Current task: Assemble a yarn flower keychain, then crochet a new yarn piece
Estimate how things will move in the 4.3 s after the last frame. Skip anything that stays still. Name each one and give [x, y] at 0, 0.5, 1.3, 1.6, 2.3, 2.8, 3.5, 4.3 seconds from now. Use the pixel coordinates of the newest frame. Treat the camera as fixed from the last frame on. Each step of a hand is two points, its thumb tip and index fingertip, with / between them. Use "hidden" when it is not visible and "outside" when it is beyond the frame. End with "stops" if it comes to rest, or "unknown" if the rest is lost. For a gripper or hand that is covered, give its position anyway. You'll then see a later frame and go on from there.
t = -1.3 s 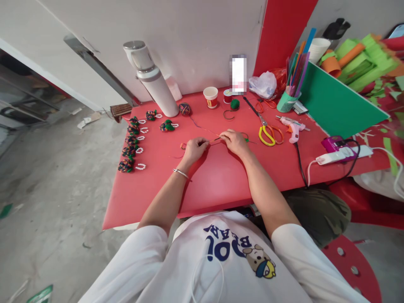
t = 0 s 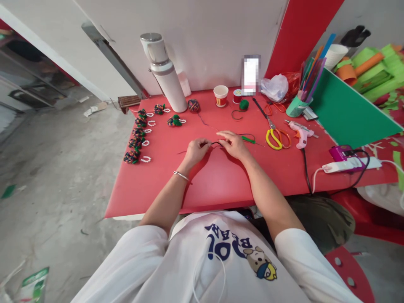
multicolored yarn strand: [215, 142] [215, 140] [213, 142] [210, 145] [220, 139] [229, 135] [227, 145] [216, 141]
green-handled crochet hook: [249, 140] [249, 140] [249, 140] [249, 140] hidden hidden hidden [210, 124]
left hand: [209, 145]/[211, 146] [205, 144]/[206, 145] [206, 144]/[207, 146] [198, 146]/[199, 148] [211, 144]/[213, 143] [224, 133]/[224, 135] unknown
right hand: [220, 140]/[215, 135] [226, 136]/[224, 139] [220, 139]/[219, 144] [224, 137]/[221, 139] [243, 135]/[243, 135] [243, 131]/[244, 131] [236, 127]/[237, 126] [237, 136]/[233, 128]

